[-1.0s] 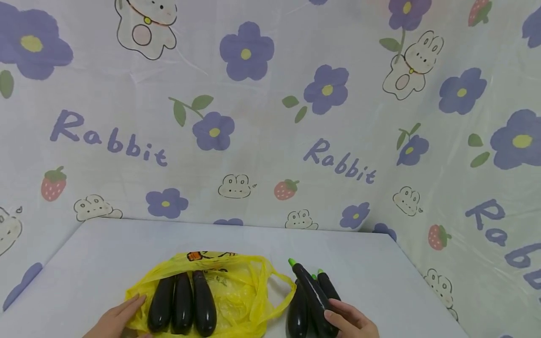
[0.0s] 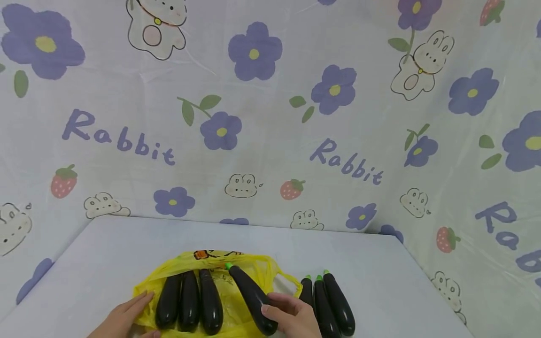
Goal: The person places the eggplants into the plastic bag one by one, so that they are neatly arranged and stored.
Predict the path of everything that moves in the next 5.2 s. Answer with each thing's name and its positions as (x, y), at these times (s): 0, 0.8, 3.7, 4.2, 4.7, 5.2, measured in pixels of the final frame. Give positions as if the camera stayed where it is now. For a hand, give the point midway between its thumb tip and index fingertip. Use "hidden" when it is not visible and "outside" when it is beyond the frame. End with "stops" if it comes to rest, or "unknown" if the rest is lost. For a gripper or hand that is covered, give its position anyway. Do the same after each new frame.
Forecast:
dark purple eggplant: (253, 299) (240, 297) (226, 299) stops
right hand: (269, 287) (256, 283) (240, 288) (275, 275) (327, 273) (347, 282)

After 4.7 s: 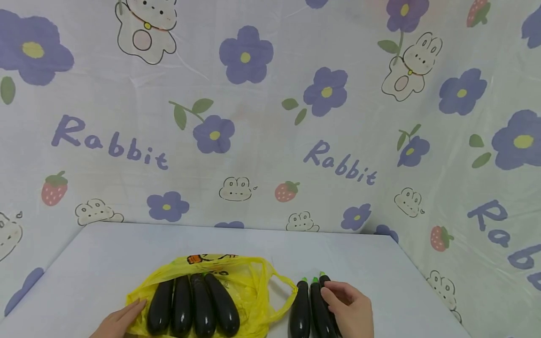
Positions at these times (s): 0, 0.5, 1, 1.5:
right hand: (322, 274) (343, 283) (341, 291) (338, 291)

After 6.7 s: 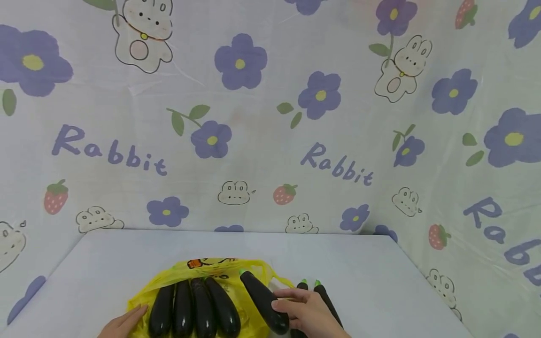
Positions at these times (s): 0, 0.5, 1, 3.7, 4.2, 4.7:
dark purple eggplant: (265, 302) (255, 302) (249, 302) (237, 297) stops
right hand: (277, 284) (268, 285) (262, 286) (250, 284) (259, 280) (308, 269)

